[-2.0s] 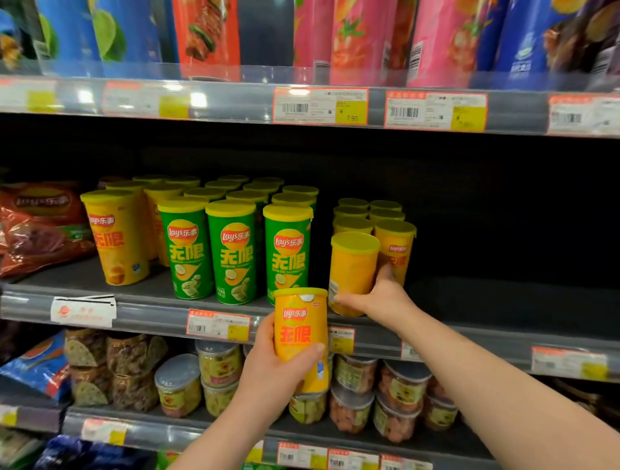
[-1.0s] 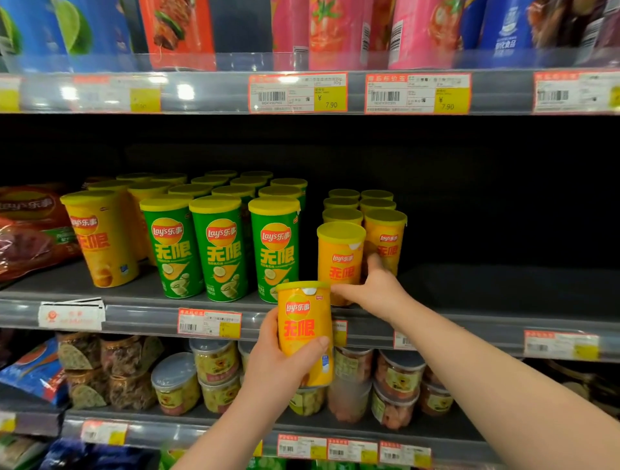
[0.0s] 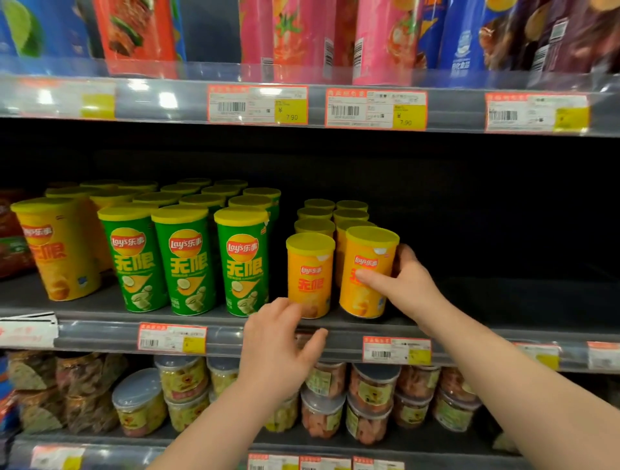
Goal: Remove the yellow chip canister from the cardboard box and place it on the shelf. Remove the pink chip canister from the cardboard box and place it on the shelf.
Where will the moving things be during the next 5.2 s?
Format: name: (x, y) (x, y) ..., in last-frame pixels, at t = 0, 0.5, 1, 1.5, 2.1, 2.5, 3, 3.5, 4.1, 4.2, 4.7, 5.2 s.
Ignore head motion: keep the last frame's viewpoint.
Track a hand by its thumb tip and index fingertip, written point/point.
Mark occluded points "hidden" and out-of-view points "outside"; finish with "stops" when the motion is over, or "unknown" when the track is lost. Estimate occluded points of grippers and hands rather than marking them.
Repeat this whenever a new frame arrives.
left hand: (326, 328)/(310, 318) (310, 352)/(301, 323) (309, 361)/(301, 328) (308, 416)/(300, 390) outside outside outside unknown
right hand: (354, 269)/(377, 239) (347, 299)/(370, 260) (351, 303)/(373, 267) (347, 377)/(349, 342) outside outside outside outside unknown

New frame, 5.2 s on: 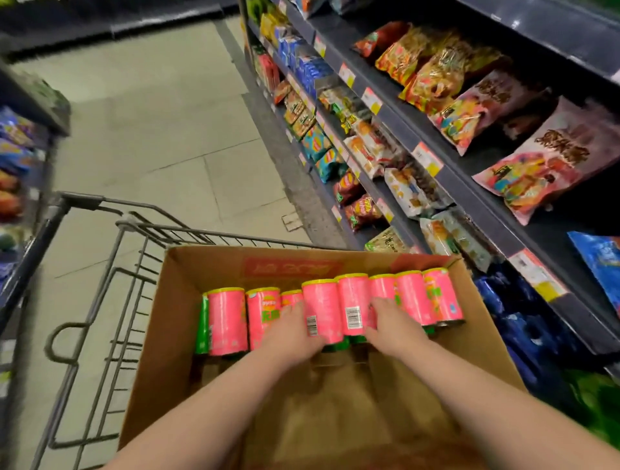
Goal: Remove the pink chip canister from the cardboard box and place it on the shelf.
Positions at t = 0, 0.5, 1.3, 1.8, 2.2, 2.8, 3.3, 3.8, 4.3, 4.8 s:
small pink chip canister: (356, 304) (354, 305) (347, 311) (373, 355) (417, 466) outside hidden hidden hidden hidden
small pink chip canister: (323, 311) (322, 311) (285, 325) (294, 360) (332, 433) outside hidden hidden hidden hidden
left hand: (329, 335)/(307, 298) (340, 311)/(306, 299) (307, 321)/(275, 308) (313, 364)/(286, 337) (351, 445)/(329, 400) outside unknown
right hand: (361, 324)/(365, 309) (349, 312)/(366, 283) (333, 323)/(355, 291) (351, 368)/(389, 326) (388, 465)/(436, 435) outside unknown

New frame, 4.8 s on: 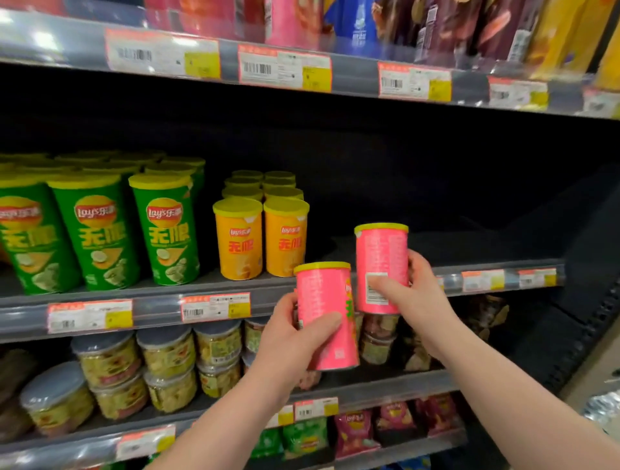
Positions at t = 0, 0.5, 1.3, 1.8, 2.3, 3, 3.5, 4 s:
small pink chip canister: (382, 268) (345, 220) (326, 214) (321, 210) stops
small pink chip canister: (326, 316) (322, 273) (349, 262) (351, 263) (367, 252) (377, 211) (363, 210) (363, 208)
left hand: (343, 314)/(317, 290) (326, 279)/(295, 264) (343, 275)/(304, 260) (344, 276)/(303, 260) (368, 263)/(330, 246) (385, 275)/(352, 250) (378, 287)/(347, 258) (382, 285)/(347, 258)
right hand: (368, 278)/(391, 247) (332, 232)/(348, 210) (324, 233)/(337, 209) (315, 230)/(327, 210) (336, 218)/(337, 212) (369, 213)/(368, 201) (356, 231)/(362, 208) (353, 229)/(358, 209)

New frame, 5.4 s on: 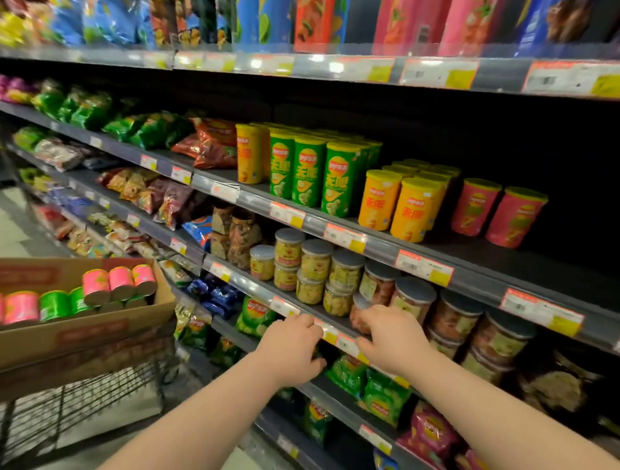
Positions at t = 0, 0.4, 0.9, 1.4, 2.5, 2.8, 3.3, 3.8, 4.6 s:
left hand: (326, 357)/(315, 335) (174, 438)/(167, 414) outside (50, 387)/(36, 381) (80, 290)/(79, 286) (78, 290)/(79, 284) (97, 286)/(91, 283) (108, 279)/(92, 290) (95, 287)/(82, 292)
right hand: (354, 331)/(358, 319) (214, 397)/(222, 382) (98, 438)/(100, 421) (98, 353)/(103, 344) (112, 274)/(119, 270) (113, 277)/(122, 274) (117, 282)/(132, 278) (114, 287)/(135, 282) (103, 288)/(128, 275)

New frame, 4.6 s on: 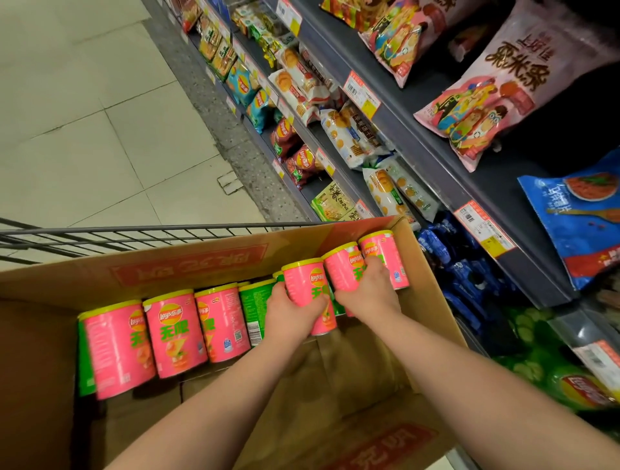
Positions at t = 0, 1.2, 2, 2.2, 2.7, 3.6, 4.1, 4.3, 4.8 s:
small pink chip canister: (348, 277) outside hidden hidden hidden hidden hidden hidden hidden
small pink chip canister: (310, 297) outside hidden hidden hidden hidden hidden hidden hidden
left hand: (325, 296)/(298, 286) outside unknown
right hand: (334, 292)/(365, 258) outside unknown

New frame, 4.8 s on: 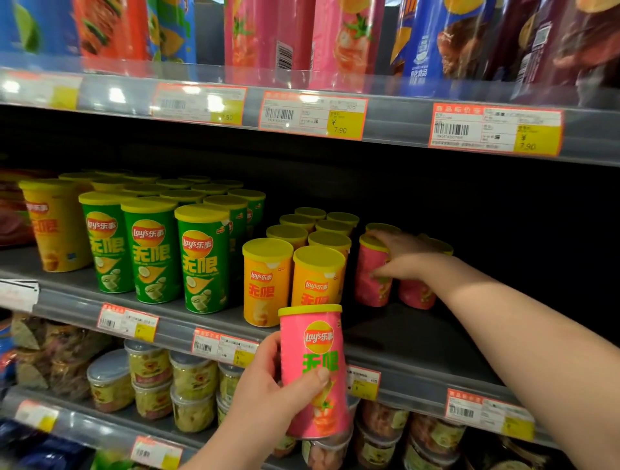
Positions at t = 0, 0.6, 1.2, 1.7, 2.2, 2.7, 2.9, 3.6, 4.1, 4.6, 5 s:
small pink chip canister: (314, 371) (353, 359) (434, 301) (425, 280) (421, 274) (419, 282) (419, 282) (421, 274) (421, 271) (421, 271) (433, 275)
left hand: (334, 389)/(315, 333) (376, 376)/(349, 317) (408, 383)/(389, 327) (408, 392)/(388, 333) (404, 384)/(384, 331) (408, 389)/(385, 331) (409, 388)/(385, 332) (408, 389)/(386, 334) (406, 386)/(385, 328) (403, 384)/(386, 327) (402, 381)/(389, 332)
right hand: (366, 274)/(365, 228) (386, 249)/(389, 241) (419, 309)/(444, 272) (407, 301)/(429, 273) (407, 284)/(446, 251) (373, 267)/(374, 226) (376, 265)/(377, 226) (409, 283)/(446, 251) (409, 278)/(429, 260) (415, 299)/(430, 279) (419, 334)/(418, 315)

